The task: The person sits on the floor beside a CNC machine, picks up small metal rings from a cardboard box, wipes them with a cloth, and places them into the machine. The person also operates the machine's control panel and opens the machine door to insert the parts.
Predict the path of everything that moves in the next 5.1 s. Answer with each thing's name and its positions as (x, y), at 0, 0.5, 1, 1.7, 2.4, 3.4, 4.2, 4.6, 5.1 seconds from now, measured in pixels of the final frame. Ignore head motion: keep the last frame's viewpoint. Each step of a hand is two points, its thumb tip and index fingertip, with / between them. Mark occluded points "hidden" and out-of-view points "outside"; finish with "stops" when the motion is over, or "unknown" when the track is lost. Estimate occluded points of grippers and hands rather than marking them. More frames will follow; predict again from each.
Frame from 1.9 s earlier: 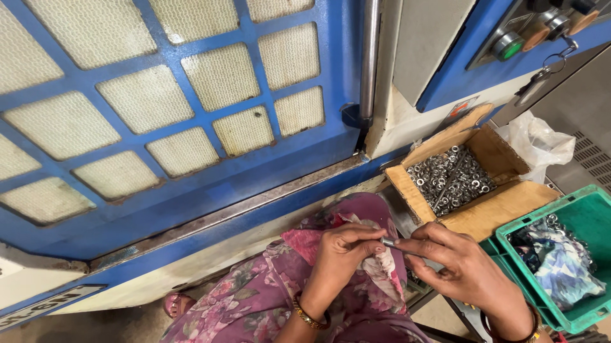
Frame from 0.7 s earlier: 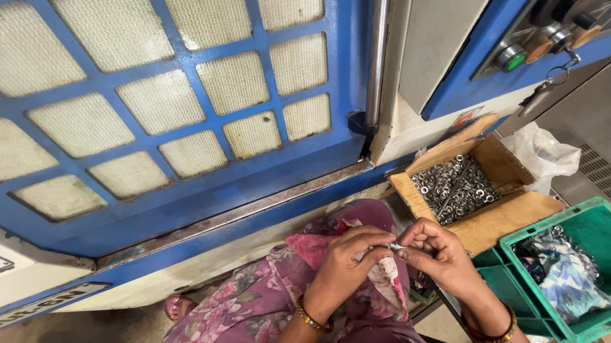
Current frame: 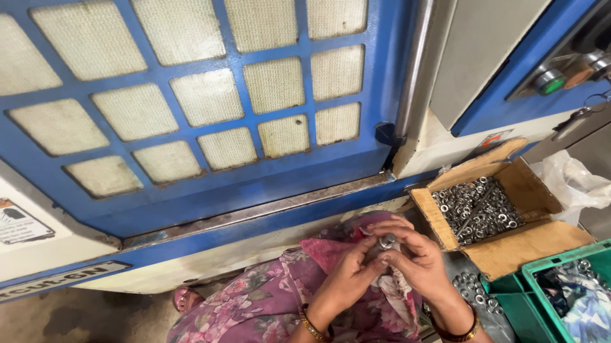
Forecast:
cylindrical steel plug gauge: (383, 246) (385, 253) (385, 252) (376, 245) (376, 246) (375, 246) (373, 242) (372, 254) (358, 282)
left hand: (386, 262)/(386, 241) (387, 268)/(374, 283) (390, 265)/(381, 280) (385, 253)/(381, 237) (388, 256)/(387, 255) (384, 254)/(379, 246) (379, 251)/(368, 249) (369, 260)/(358, 249) (357, 296)/(349, 295)
right hand: (383, 256)/(380, 235) (396, 248)/(374, 240) (396, 249)/(381, 249) (381, 252)/(382, 210) (388, 238)/(377, 205) (382, 242)/(372, 208) (390, 226)/(378, 219) (360, 243)/(374, 243) (398, 234)/(398, 237)

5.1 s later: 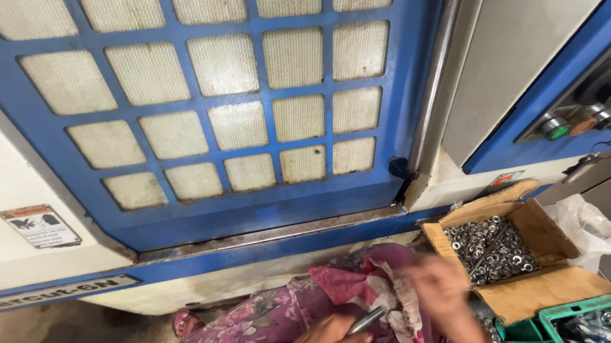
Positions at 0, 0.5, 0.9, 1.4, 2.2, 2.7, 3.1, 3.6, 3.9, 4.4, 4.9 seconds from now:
cylindrical steel plug gauge: (365, 321) (363, 319) (397, 313) outside outside stops
pink and white cloth: (368, 289) (368, 289) (368, 289) (368, 289) (368, 289) (368, 289) (366, 299) (367, 303) (381, 304) (379, 313) (384, 310)
left hand: (363, 337)/(354, 336) (365, 336)/(355, 336) (393, 337)/(391, 321) outside outside (381, 338)/(387, 323) (376, 333)/(385, 296) (358, 297)/(360, 292) (360, 312)/(360, 302) (365, 328)/(365, 299) outside/(377, 316)
right hand: (409, 272)/(408, 276) (399, 258)/(387, 275) (392, 310)/(385, 308) outside outside outside outside (416, 296)/(414, 262) (360, 294)/(349, 272) (367, 319)/(361, 297) (457, 266)/(454, 255)

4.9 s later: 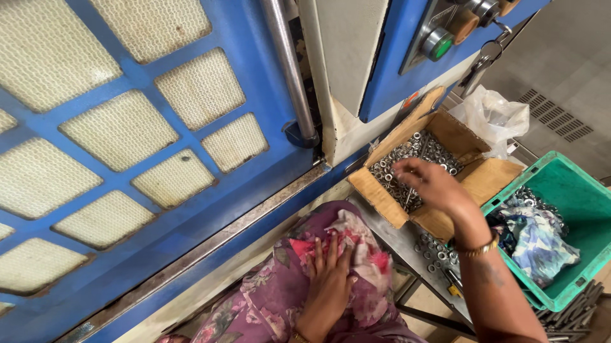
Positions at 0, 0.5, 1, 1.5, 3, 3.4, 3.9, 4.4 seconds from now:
small metal ring: hidden hidden hidden (406, 167) (438, 156) (408, 173) hidden hidden
left hand: (352, 274)/(347, 247) (341, 270)/(342, 251) (340, 273)/(345, 258) (344, 270)/(348, 260) (341, 270)/(347, 258) (344, 272)/(349, 260) (363, 278)/(370, 266) (400, 297)/(410, 287)
right hand: (398, 177)/(394, 168) (414, 169)/(411, 163) (406, 171)/(406, 166) (414, 171)/(408, 159) (440, 155)/(445, 144) (411, 175)/(410, 168) (423, 253)/(420, 249) (429, 266)/(431, 259)

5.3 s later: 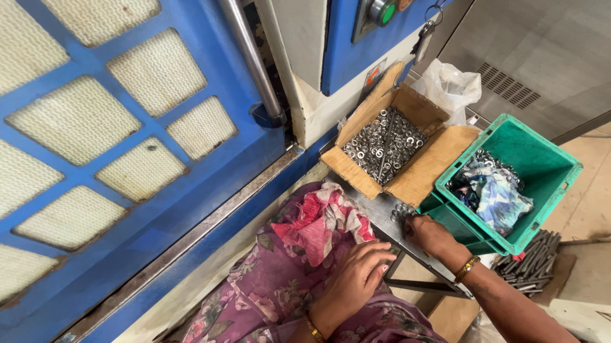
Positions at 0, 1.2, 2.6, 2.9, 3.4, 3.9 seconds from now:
small metal ring: hidden (342, 224) (305, 149) (274, 108) (227, 72) (248, 66)
blue sliding machine door with grid windows: (11, 175) (11, 175) (11, 175) (11, 175) outside outside
left hand: (383, 267)/(391, 257) (335, 230)/(334, 221) (294, 170)/(292, 164) (281, 110)/(251, 85) (293, 98)/(279, 79) (293, 92)/(287, 77)
right hand: (407, 238)/(407, 230) (350, 223)/(344, 214) (311, 159)/(303, 139) (277, 113)/(272, 100) (231, 84)/(227, 65) (250, 74)/(247, 61)

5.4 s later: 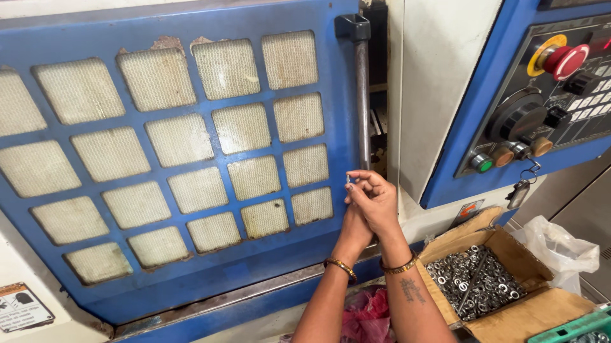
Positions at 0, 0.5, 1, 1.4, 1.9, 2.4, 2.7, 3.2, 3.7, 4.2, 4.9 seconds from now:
small metal ring: (348, 179) (344, 176) (340, 176) (336, 179) (335, 180) (335, 182) stops
right hand: (349, 187)/(349, 175) (345, 184)/(345, 171) (341, 183)/(340, 171) (337, 187)/(336, 174) (337, 188)/(336, 175) (336, 191)/(336, 178) stops

